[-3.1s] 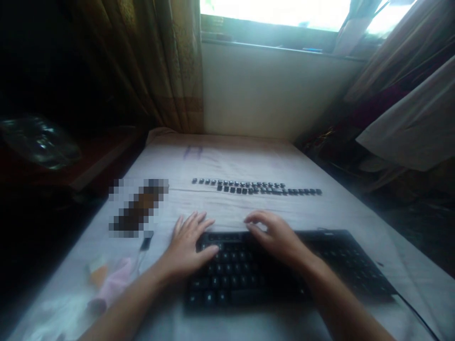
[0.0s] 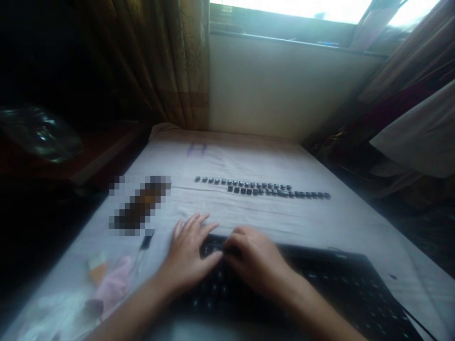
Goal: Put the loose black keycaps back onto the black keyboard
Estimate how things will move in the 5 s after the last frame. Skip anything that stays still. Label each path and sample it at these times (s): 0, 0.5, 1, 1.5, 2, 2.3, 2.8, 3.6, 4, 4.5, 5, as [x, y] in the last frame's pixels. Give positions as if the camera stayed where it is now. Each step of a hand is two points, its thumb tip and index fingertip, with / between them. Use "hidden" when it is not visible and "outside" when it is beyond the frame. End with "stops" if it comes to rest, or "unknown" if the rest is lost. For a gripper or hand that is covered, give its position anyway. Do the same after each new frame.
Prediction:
black keycap: [230, 189] [230, 189] [230, 189] [230, 189] [230, 189] [230, 189] [230, 188] [229, 188] [230, 189] [233, 200] [241, 224]
left hand: [213, 252]/[217, 227] [214, 251]/[217, 226] [214, 251]/[218, 225] [213, 250]/[217, 227] [210, 234]/[211, 244] [203, 226]/[205, 242] [199, 223]/[202, 239] stops
right hand: [230, 255]/[224, 253] [230, 244]/[228, 246] [229, 249]/[229, 252] [231, 246]/[231, 249] [235, 241]/[233, 243] [245, 197]/[240, 199] [235, 190]/[229, 189] [234, 189]/[230, 185] [233, 188]/[230, 191] [239, 201]/[234, 202] [245, 226]/[240, 224]

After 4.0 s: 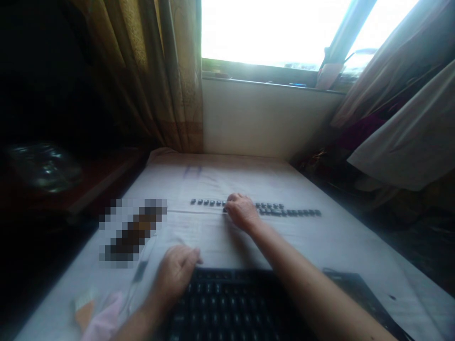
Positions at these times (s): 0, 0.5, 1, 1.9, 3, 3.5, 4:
black keycap: [225, 210] [228, 222] [238, 247] [237, 251] [229, 286] stops
left hand: [196, 249]/[199, 265] [197, 249]/[199, 266] [198, 250]/[199, 265] [198, 250]/[200, 265] [214, 311]/[228, 301] [216, 314]/[230, 297] [218, 313]/[229, 298]
right hand: [228, 209]/[226, 212] [234, 222]/[230, 224] [241, 249]/[237, 247] [242, 255]/[237, 251] [235, 288]/[232, 295] [235, 289]/[236, 298] [233, 292]/[229, 290]

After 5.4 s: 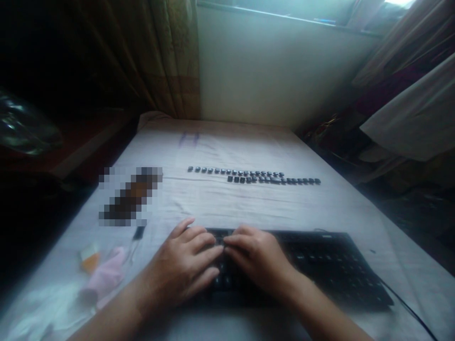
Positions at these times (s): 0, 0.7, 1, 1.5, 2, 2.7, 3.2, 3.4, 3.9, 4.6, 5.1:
black keycap: [230, 179] [230, 179] [230, 179] [230, 179] [230, 179] [230, 177] [230, 175] [228, 184] [228, 186] [237, 191] [240, 192]
left hand: [217, 265]/[225, 252] [216, 264]/[225, 252] [216, 262]/[224, 253] [216, 263]/[225, 254] [205, 252]/[216, 237] [197, 233]/[208, 232] stops
right hand: [229, 247]/[222, 245] [228, 240]/[227, 246] [228, 241]/[227, 245] [230, 242]/[229, 246] [247, 226]/[243, 230] [235, 181]/[230, 180] [233, 180]/[229, 179] [239, 190]/[234, 192] [229, 188]/[228, 186] [239, 188]/[240, 193] [243, 195]/[243, 189]

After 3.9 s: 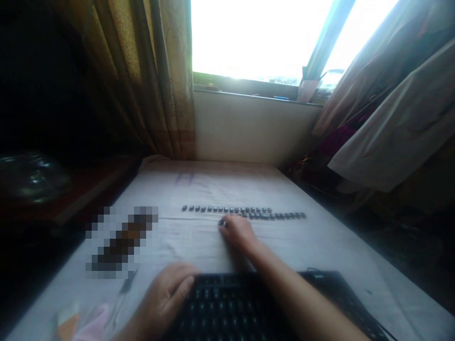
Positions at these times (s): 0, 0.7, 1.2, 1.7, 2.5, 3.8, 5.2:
black keycap: [221, 224] [230, 229] [233, 230] [225, 251] [219, 267] [225, 289] hidden
left hand: [191, 278]/[202, 278] [192, 279]/[202, 278] [193, 278]/[202, 279] [195, 278]/[203, 269] [215, 265]/[215, 275] [219, 315]/[228, 298] [217, 314]/[225, 296]
right hand: [222, 226]/[222, 223] [232, 225]/[234, 231] [236, 233]/[236, 227] [230, 253]/[225, 250] [224, 271]/[219, 271] [231, 300]/[222, 287] [237, 281]/[233, 286]

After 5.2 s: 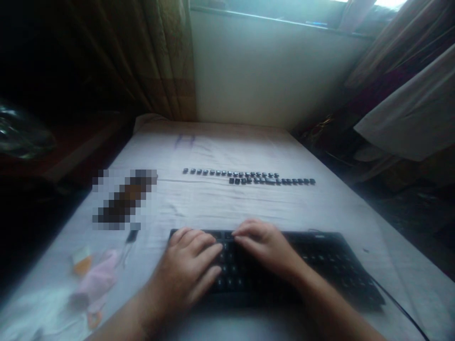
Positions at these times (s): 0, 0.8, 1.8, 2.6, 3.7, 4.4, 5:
black keycap: [232, 181] [232, 181] [230, 179] [214, 240] [214, 239] hidden hidden
black keyboard: [261, 267] [258, 258] [231, 262] stops
left hand: [216, 263]/[224, 249] [200, 244]/[204, 227] [182, 221]/[188, 224] [203, 256]/[216, 245] [204, 254]/[215, 245] [185, 229]/[190, 221] [186, 226]/[190, 225]
right hand: [237, 238]/[232, 241] [258, 230]/[252, 234] [233, 180]/[230, 180] [219, 245]/[212, 241] [225, 240]/[213, 243] [244, 221]/[231, 222] [241, 182]/[236, 181]

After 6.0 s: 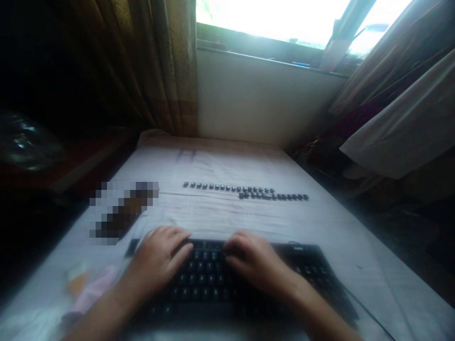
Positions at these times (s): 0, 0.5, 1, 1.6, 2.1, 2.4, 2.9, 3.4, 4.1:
black keycap: [242, 196] [242, 196] [242, 196] [242, 196] [242, 196] [242, 196] [241, 195] [240, 199] [233, 253]
left hand: [190, 245]/[192, 237] [214, 276]/[224, 261] [215, 277]/[224, 262] [216, 275]/[223, 262] [204, 264]/[212, 245] [202, 260]/[206, 240] [202, 260]/[206, 239] [203, 259]/[206, 240] [214, 283]/[226, 261]
right hand: [232, 259]/[226, 255] [228, 260]/[223, 257] [227, 253]/[222, 256] [228, 251]/[225, 256] [232, 248]/[228, 251] [248, 210]/[245, 212] [245, 196]/[240, 193] [243, 204]/[240, 201] [238, 258]/[232, 260]

